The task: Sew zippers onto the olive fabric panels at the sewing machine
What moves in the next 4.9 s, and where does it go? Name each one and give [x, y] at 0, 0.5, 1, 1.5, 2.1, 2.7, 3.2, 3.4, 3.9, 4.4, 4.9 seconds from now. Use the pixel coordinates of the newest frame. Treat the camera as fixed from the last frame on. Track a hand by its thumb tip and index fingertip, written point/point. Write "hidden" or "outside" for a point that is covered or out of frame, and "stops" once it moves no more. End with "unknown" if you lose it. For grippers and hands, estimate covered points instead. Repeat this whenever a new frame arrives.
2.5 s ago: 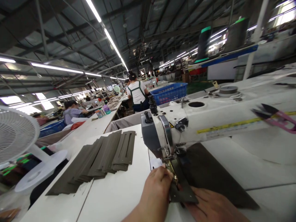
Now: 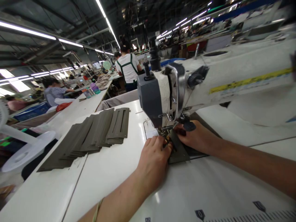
olive fabric panel with gold zipper: [183, 145] [183, 145] [184, 143] [192, 138] [192, 131] [190, 129] [190, 127] [191, 126] [190, 125] [189, 124] [188, 124]
left hand: [169, 151]/[173, 147] [167, 154]/[177, 152] [165, 157]/[177, 153] [164, 160]/[174, 154] [168, 151]/[173, 151] [165, 146]/[168, 144] [164, 141]/[164, 142] [163, 143]/[165, 141] [163, 141]/[163, 141] [163, 143]/[163, 143] [162, 142]/[161, 143]
right hand: [176, 133]/[176, 137] [175, 133]/[176, 138] [173, 127]/[175, 131] [185, 164]/[171, 162] [184, 152]/[172, 157] [184, 143]/[175, 152] [180, 141]/[173, 148] [180, 141]/[173, 147] [178, 140]/[171, 145] [177, 140]/[170, 145] [177, 138]/[170, 136]

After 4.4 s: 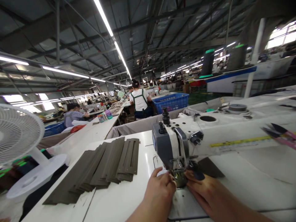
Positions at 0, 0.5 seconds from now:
right hand: [191, 186]/[185, 191] [191, 183]/[183, 179]

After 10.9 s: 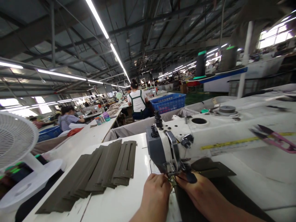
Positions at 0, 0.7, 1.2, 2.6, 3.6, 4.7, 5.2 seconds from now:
olive fabric panel with gold zipper: [208, 180] outside outside [213, 214] outside [200, 193] [197, 184]
left hand: [171, 184]/[171, 188] outside [203, 220]/[199, 214] [175, 214]/[179, 210] [179, 203]/[184, 199] [186, 218]/[183, 216] [181, 206]/[180, 202]
right hand: [183, 181]/[172, 182] outside [217, 215]/outside [211, 168]/[212, 178] [193, 200]/[178, 183] unknown

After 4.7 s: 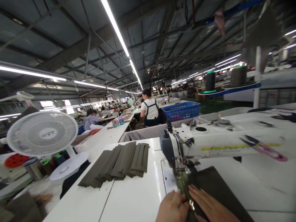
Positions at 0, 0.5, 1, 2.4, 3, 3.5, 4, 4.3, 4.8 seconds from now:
olive fabric panel with gold zipper: [203, 188] [201, 181] [203, 177] [207, 183] [199, 176] [197, 173] [201, 181] [203, 180] [202, 174]
left hand: [190, 205]/[188, 204] [186, 196]/[186, 193] [179, 185]/[182, 185] [180, 196]/[189, 196] [180, 198]/[187, 188] [180, 189]/[179, 191] [183, 193]/[184, 198] [183, 191]/[185, 194] [179, 183]/[180, 184]

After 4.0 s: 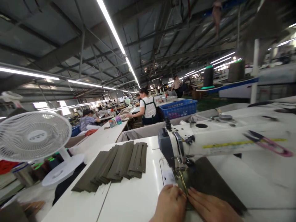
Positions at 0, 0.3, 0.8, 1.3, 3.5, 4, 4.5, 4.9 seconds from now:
olive fabric panel with gold zipper: [203, 181] [206, 180] [204, 173] [203, 173] [212, 184] [212, 191] [211, 197] [219, 204]
left hand: [184, 195]/[185, 199] [184, 193]/[187, 195] [180, 184]/[181, 185] [180, 186]/[183, 187] [174, 175]/[188, 184] unknown
right hand: [204, 205]/[187, 199] [202, 201]/[186, 194] [196, 184]/[182, 182] [200, 190]/[183, 183] unknown

